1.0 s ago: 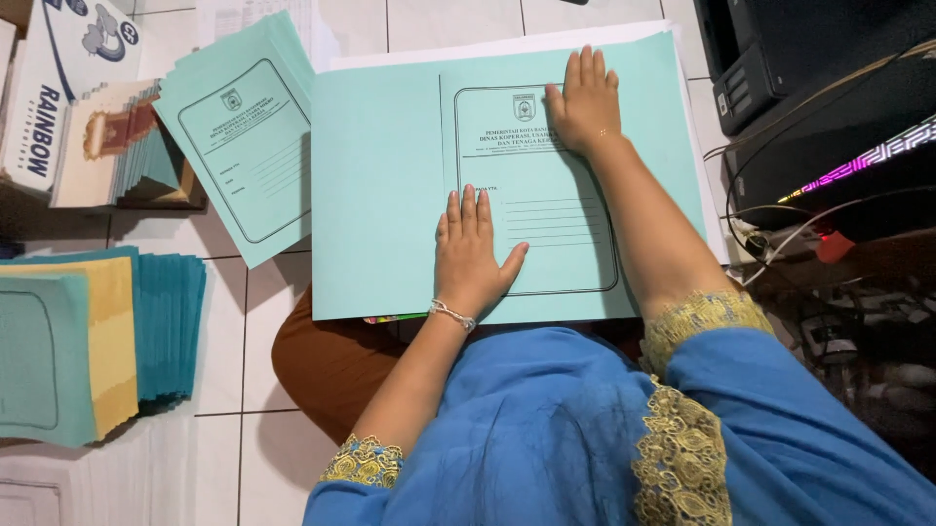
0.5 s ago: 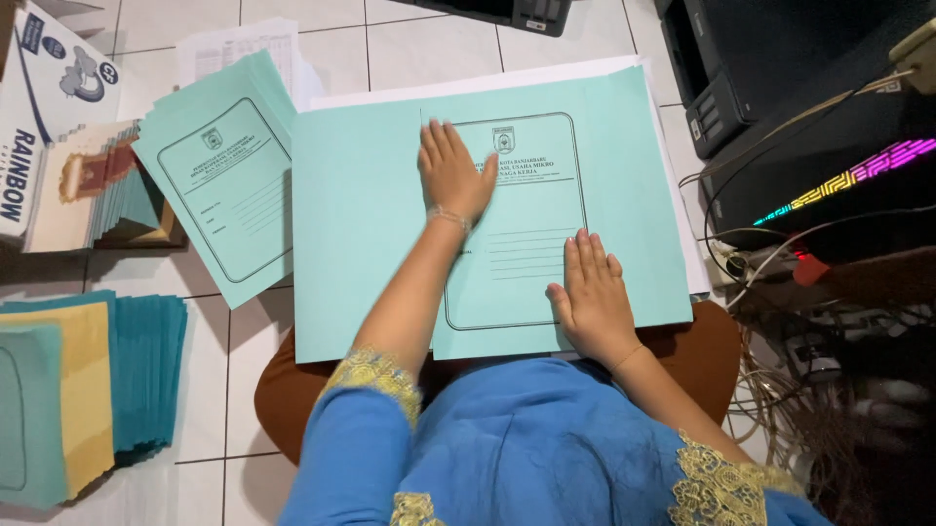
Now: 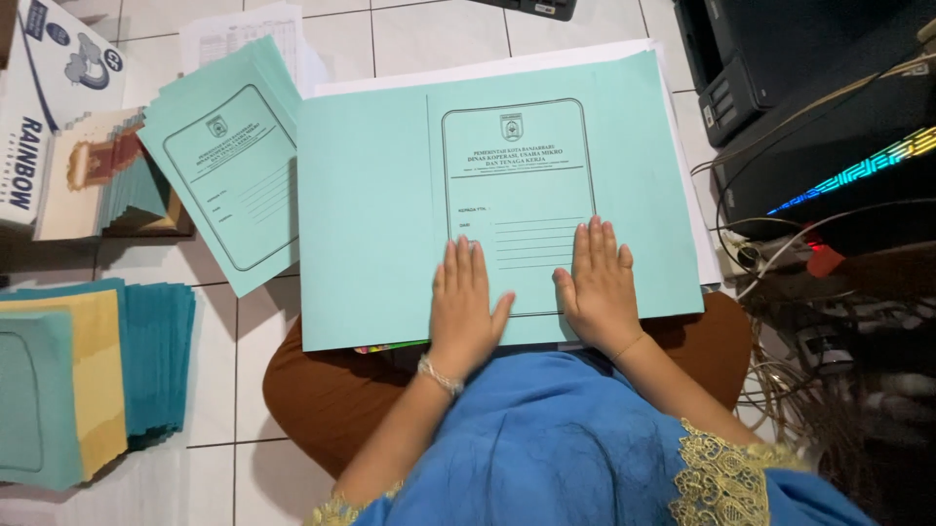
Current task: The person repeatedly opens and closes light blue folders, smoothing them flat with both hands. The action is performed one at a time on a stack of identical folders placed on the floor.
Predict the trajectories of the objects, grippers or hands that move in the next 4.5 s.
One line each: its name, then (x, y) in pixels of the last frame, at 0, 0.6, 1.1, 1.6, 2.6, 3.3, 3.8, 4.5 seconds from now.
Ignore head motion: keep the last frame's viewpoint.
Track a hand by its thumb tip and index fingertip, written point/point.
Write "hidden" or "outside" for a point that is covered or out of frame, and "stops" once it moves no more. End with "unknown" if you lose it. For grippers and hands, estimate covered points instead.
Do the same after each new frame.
left hand: (512, 294)/(478, 247) (513, 295)/(481, 247) (526, 277)/(520, 233) (494, 276)/(465, 234) (481, 138)/(447, 107) (500, 276)/(475, 234) (501, 279)/(471, 237) (478, 124)/(442, 94)
right hand: (556, 270)/(581, 229) (538, 168)/(561, 131) (531, 281)/(530, 238) (547, 112)/(571, 77) (559, 264)/(578, 223) (558, 273)/(579, 234) (546, 96)/(569, 63) (561, 285)/(581, 243)

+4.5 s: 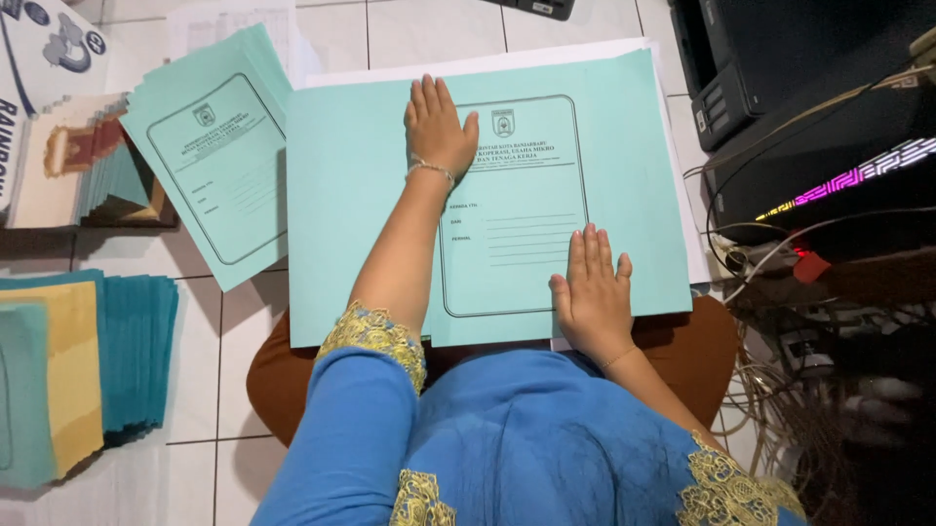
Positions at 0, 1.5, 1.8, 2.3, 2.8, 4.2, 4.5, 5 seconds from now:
light blue printed folder: (512, 206) (508, 184) (384, 183) (205, 163) (216, 154) stops
light blue blank folder sheet: (483, 200) (483, 200) (483, 200) (483, 200) (483, 200) (469, 190) (476, 194) (484, 179)
left hand: (475, 114)/(440, 83) (436, 308)/(423, 292) (339, 314)/(332, 300) (214, 255)/(205, 251) (376, 235)/(323, 209) (508, 155)/(453, 119) (505, 128)/(461, 94) (523, 308)/(488, 236)
right hand: (554, 277)/(575, 236) (610, 288)/(623, 267) (505, 260)/(506, 222) (265, 207)/(282, 179) (508, 256)/(517, 212) (591, 259)/(634, 224) (596, 260)/(640, 225) (612, 249)/(650, 215)

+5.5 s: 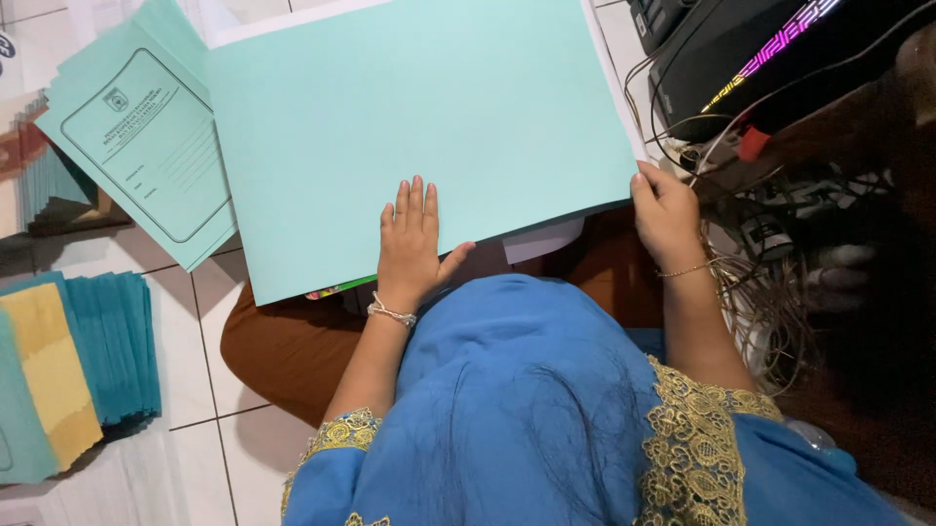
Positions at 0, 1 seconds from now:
right hand: (635, 175)/(631, 159) (530, 174)/(562, 133)

